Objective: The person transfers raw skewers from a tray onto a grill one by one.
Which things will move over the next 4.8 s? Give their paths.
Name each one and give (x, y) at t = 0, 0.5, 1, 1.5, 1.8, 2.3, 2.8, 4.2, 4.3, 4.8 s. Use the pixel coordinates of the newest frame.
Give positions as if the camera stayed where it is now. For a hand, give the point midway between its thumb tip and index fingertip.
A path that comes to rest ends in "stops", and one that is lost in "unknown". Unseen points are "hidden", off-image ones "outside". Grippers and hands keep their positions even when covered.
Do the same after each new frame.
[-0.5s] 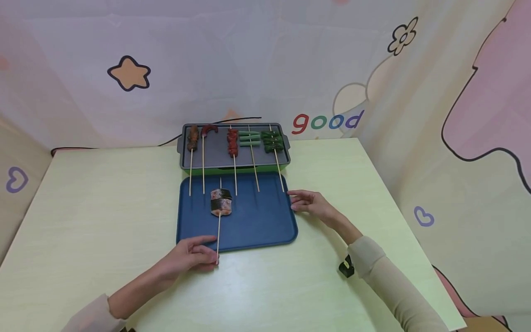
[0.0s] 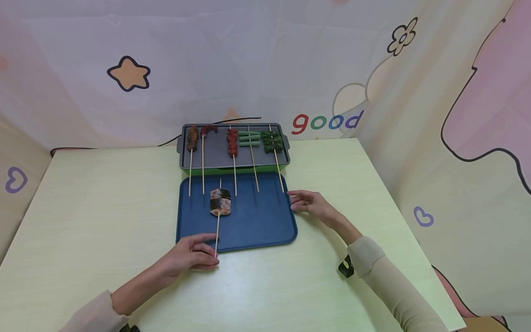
seaweed-wrapped meat skewer: (220, 203) (221, 203) (219, 197) (219, 196) (219, 196) (217, 181) (215, 160) (217, 152) stops
left hand: (224, 241) (222, 243) (220, 239) (220, 238) (219, 239) (220, 226) (221, 202) (223, 184) stops

